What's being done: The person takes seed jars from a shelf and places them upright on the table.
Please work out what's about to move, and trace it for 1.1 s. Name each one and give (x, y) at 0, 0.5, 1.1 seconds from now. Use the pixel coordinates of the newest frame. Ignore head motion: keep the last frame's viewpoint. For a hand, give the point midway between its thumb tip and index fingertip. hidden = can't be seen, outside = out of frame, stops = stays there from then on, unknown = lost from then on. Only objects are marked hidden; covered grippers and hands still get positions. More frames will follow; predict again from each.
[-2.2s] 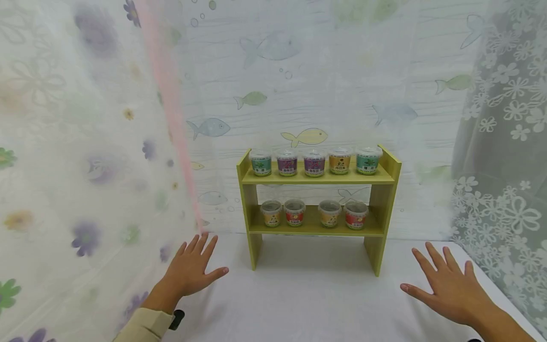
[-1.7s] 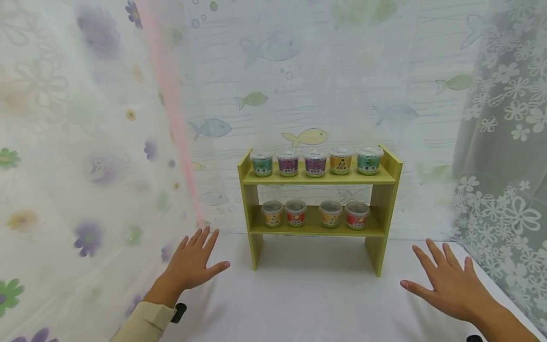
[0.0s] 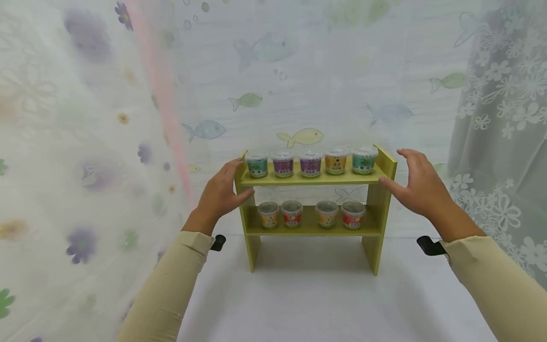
right hand: (386, 164) (370, 143) (363, 145)

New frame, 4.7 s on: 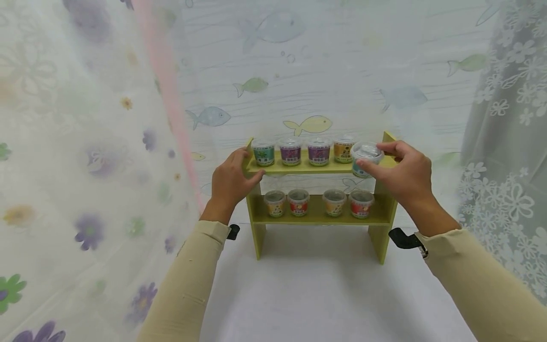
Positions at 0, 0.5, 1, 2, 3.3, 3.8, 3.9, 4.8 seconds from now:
seed jar with teal label: (365, 161) (346, 178) (321, 204) (280, 249) (262, 280) (261, 283) stops
left hand: (254, 163) (254, 163) (254, 163) (254, 169) (255, 173) (256, 172) (256, 172) (261, 172)
right hand: (366, 154) (344, 174) (319, 200) (279, 251) (259, 281) stops

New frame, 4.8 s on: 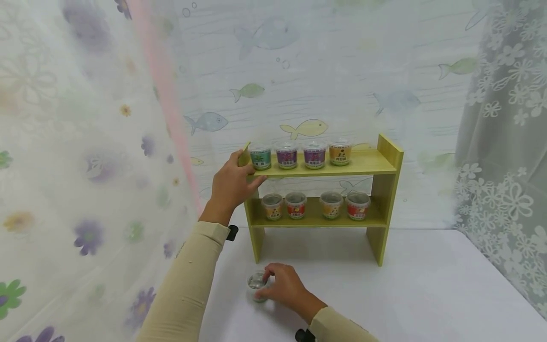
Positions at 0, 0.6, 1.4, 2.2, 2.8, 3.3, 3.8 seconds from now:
right hand: (257, 288) (263, 267) (286, 222) (328, 160) (351, 138) (343, 137) (341, 142)

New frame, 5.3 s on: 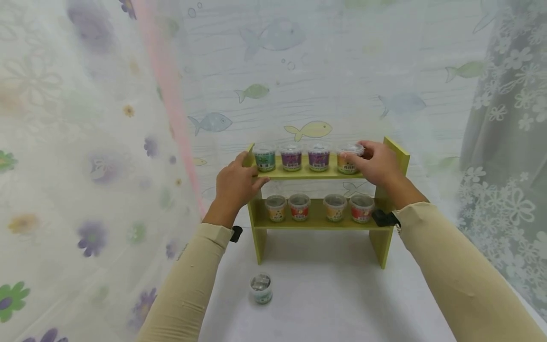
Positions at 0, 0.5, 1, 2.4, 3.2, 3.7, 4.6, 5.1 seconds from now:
seed jar with orange label: (349, 159) (351, 162) (353, 165) (322, 217) (304, 243) (297, 260) (289, 285) (286, 289)
right hand: (347, 148) (349, 150) (350, 157) (321, 216) (302, 242) (295, 258) (284, 282) (281, 287)

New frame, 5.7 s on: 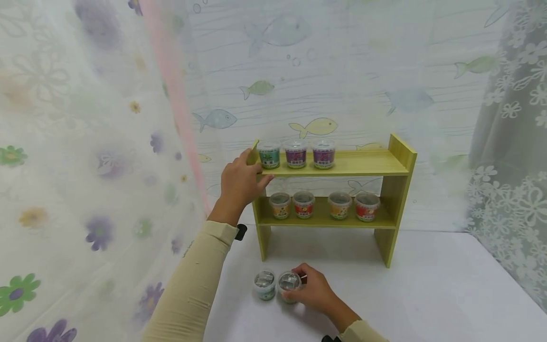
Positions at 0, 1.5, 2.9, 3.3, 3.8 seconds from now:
right hand: (284, 284) (284, 281) (335, 150) (321, 141) (318, 141)

